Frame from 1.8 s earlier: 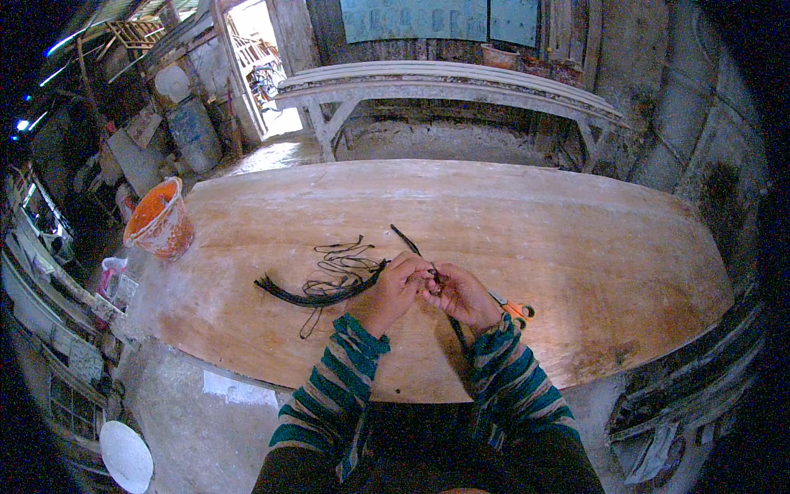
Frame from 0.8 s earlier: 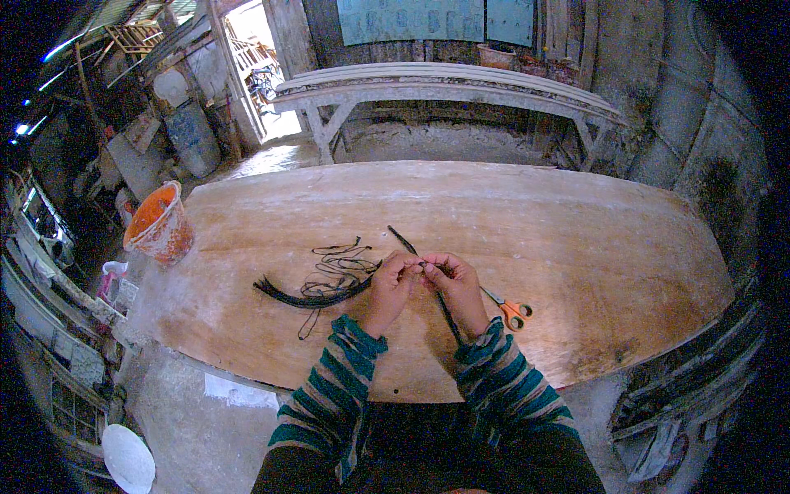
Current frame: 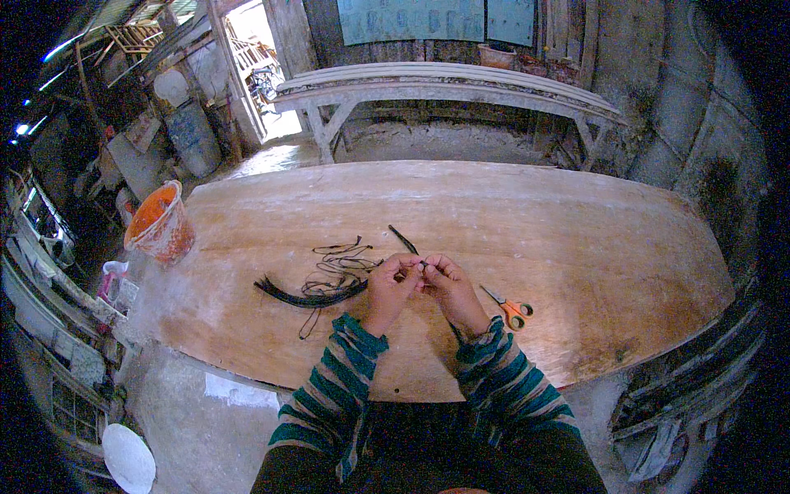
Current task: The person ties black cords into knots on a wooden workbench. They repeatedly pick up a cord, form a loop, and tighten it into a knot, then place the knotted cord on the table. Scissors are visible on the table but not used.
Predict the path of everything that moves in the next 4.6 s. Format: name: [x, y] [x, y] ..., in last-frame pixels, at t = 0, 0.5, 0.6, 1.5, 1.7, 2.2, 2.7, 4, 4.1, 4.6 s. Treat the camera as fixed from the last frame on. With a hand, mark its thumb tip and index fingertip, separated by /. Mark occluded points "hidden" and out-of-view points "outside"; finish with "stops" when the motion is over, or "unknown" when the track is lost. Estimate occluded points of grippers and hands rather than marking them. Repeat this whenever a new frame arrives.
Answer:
thin black cord: [422, 266] [426, 266] [424, 268] [422, 264] [419, 264] [424, 260] [415, 265] [436, 256] [436, 260] [427, 258]
left hand: [419, 268]/[418, 260] [421, 266]/[419, 262] [420, 266]/[419, 261] [417, 270]/[416, 267] [407, 259]/[406, 260] [414, 261]/[416, 248] [420, 271]/[419, 265] [430, 277]/[426, 258] [430, 282]/[429, 261] [400, 258]/[403, 250]
right hand: [428, 267]/[421, 267] [433, 265]/[428, 266] [434, 267]/[428, 267] [427, 271]/[427, 259] [427, 274]/[433, 265] [434, 268]/[441, 264] [428, 275]/[435, 272] [429, 268]/[432, 269] [436, 265]/[439, 264] [448, 257]/[449, 251]

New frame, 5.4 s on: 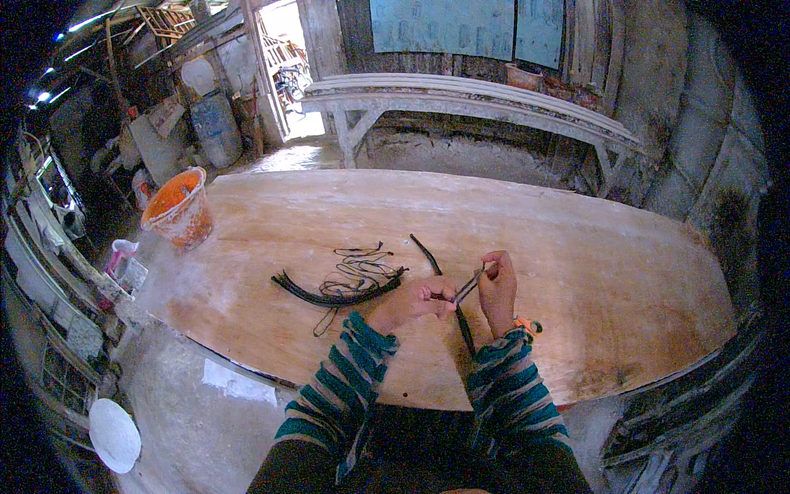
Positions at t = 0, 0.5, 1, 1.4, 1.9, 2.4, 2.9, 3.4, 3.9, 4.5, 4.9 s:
thin black cord: [467, 288] [424, 270] [425, 284] [468, 290] [418, 281] [454, 284] [425, 268] [434, 279] [466, 281] [436, 286] [482, 297]
left hand: [451, 307]/[449, 306] [409, 258]/[410, 255] [416, 267]/[418, 262] [451, 318]/[449, 311] [410, 259]/[411, 255] [438, 295]/[440, 293] [408, 258]/[408, 257] [424, 275]/[428, 271] [450, 284]/[444, 285] [425, 271]/[424, 271] [469, 318]/[464, 314]
right hand: [478, 267]/[484, 260] [443, 291]/[444, 285] [433, 310]/[436, 305] [479, 265]/[480, 261] [435, 306]/[431, 304] [464, 273]/[471, 278] [445, 287]/[446, 284] [444, 291]/[450, 294] [485, 272]/[487, 272] [444, 312]/[444, 305] [485, 272]/[491, 276]

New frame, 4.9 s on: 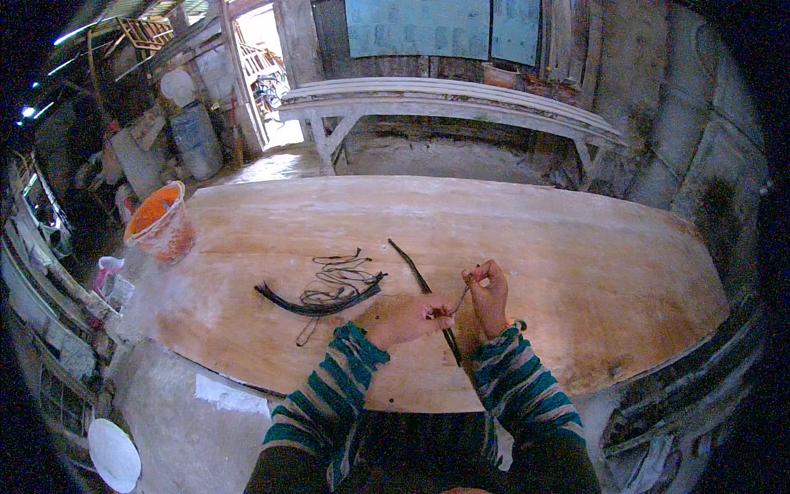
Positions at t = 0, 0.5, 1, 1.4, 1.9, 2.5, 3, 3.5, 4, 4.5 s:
thin black cord: [462, 298] [411, 280] [433, 286] [455, 289] [405, 300] [457, 302] [436, 277] [410, 299] [458, 300] [450, 289]
left hand: [450, 319]/[444, 316] [401, 266]/[394, 267] [419, 290]/[417, 287] [441, 310]/[437, 306] [404, 269]/[400, 272] [444, 322]/[446, 324] [418, 280]/[416, 279] [406, 274]/[403, 274] [452, 323]/[452, 325] [444, 308]/[444, 309]
right hand: [464, 272]/[470, 276] [433, 304]/[433, 302] [440, 298]/[448, 298] [463, 272]/[468, 271] [417, 330]/[411, 321] [463, 275]/[468, 277] [458, 284]/[461, 283] [416, 330]/[413, 322] [461, 281]/[465, 281] [458, 277]/[459, 278]

